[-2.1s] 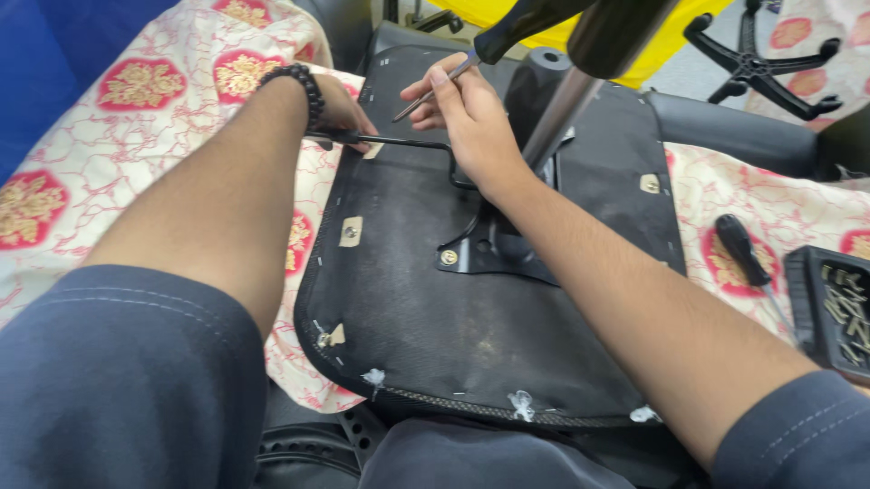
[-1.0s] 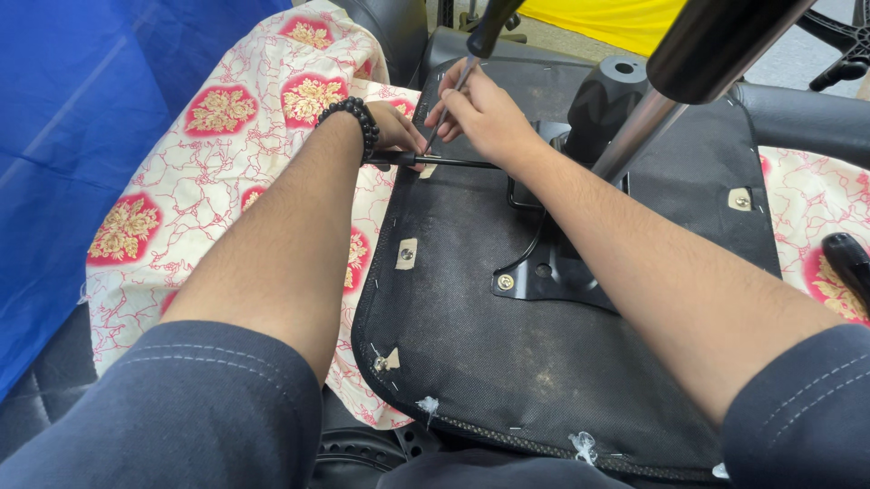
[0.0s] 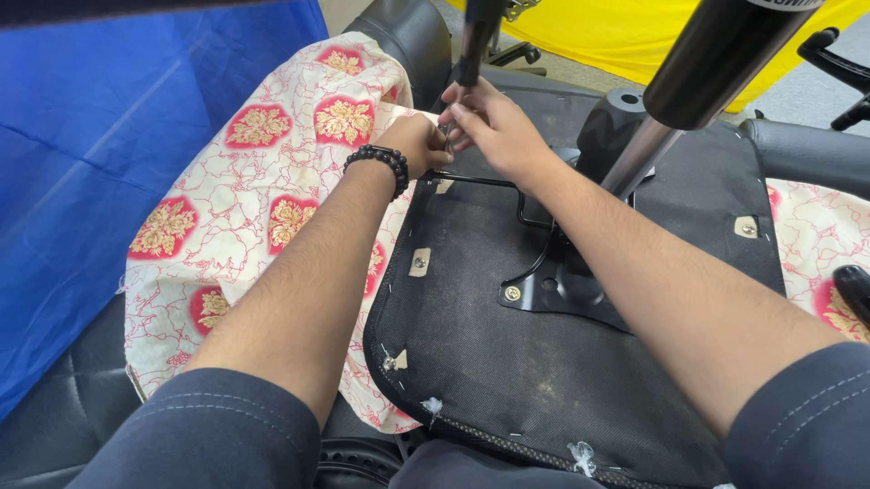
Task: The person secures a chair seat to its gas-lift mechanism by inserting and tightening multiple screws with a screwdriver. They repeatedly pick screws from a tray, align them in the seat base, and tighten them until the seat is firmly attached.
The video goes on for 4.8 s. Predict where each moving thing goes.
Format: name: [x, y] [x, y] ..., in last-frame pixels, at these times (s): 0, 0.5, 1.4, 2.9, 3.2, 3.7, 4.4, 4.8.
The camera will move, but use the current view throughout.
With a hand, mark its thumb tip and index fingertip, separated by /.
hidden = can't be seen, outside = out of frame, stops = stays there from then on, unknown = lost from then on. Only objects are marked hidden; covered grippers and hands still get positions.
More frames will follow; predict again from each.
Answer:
black-handled screwdriver: [466, 72] [460, 69] [461, 72] [471, 77] [447, 76] [445, 86] [448, 82] [461, 82]
right hand: [455, 109]/[447, 100] [451, 109]/[454, 96] [448, 118]/[453, 100] [450, 119]/[460, 111] [445, 113]/[452, 97] [436, 123]/[446, 109] [433, 115]/[444, 101] [440, 115]/[450, 101]

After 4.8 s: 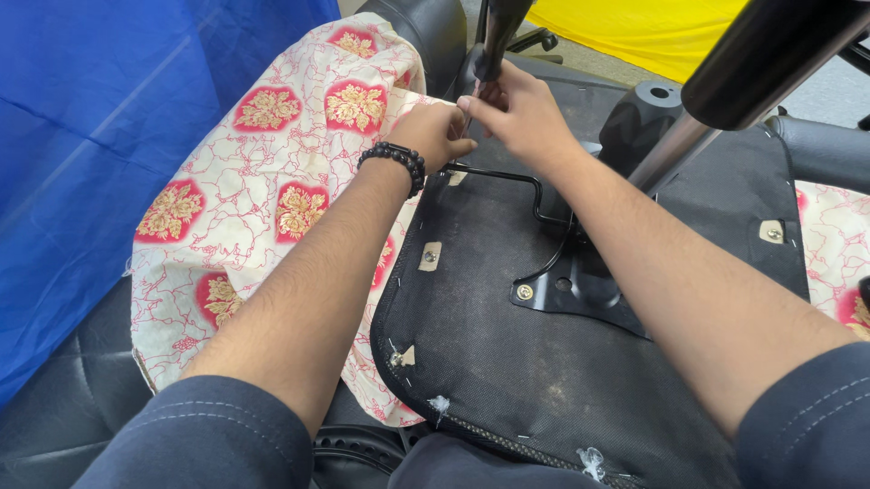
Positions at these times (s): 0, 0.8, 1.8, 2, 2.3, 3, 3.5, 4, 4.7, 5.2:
black-handled screwdriver: [487, 68] [483, 65] [477, 71] [474, 73] [474, 80] [486, 69] [489, 73] [477, 71] [471, 76] [480, 66]
right hand: [463, 103]/[474, 88] [461, 103]/[471, 83] [462, 108]/[467, 95] [455, 104]/[470, 88] [457, 108]/[468, 100] [463, 105]/[471, 81] [466, 110]/[476, 91] [458, 106]/[471, 92] [457, 101]/[465, 89] [462, 95]/[477, 49]

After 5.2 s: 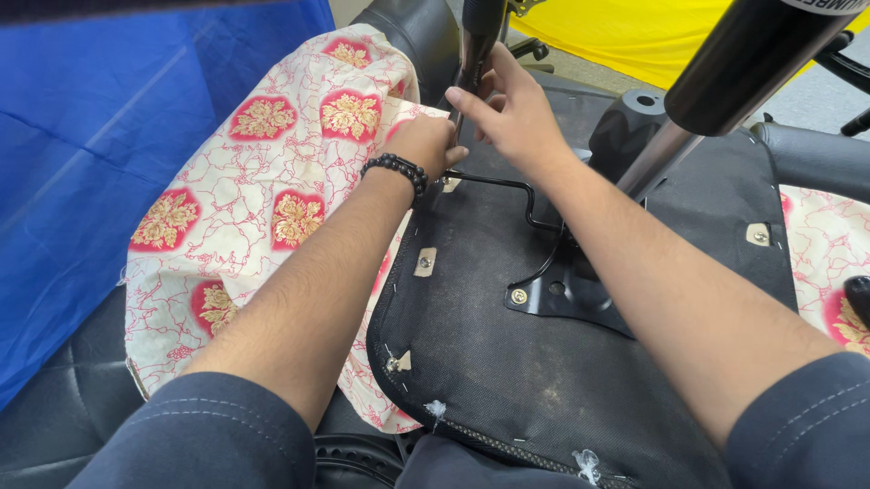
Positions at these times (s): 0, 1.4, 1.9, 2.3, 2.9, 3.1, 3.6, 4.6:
black-handled screwdriver: [469, 71] [466, 69] [527, 88] [673, 353] outside [837, 387] [838, 422] [838, 422]
left hand: [459, 156]/[445, 153] [448, 154]/[444, 149] [437, 219]/[420, 170] [482, 304]/[455, 268] [610, 386]/[576, 333] [605, 389]/[573, 339] [582, 409]/[561, 379] [547, 442]/[514, 364]
right hand: [452, 98]/[466, 53] [441, 87]/[467, 38] [494, 97]/[505, 65] [620, 329]/[622, 295] [847, 418]/[850, 391] [827, 393]/[804, 365] [799, 355]/[796, 330] [667, 397]/[701, 330]

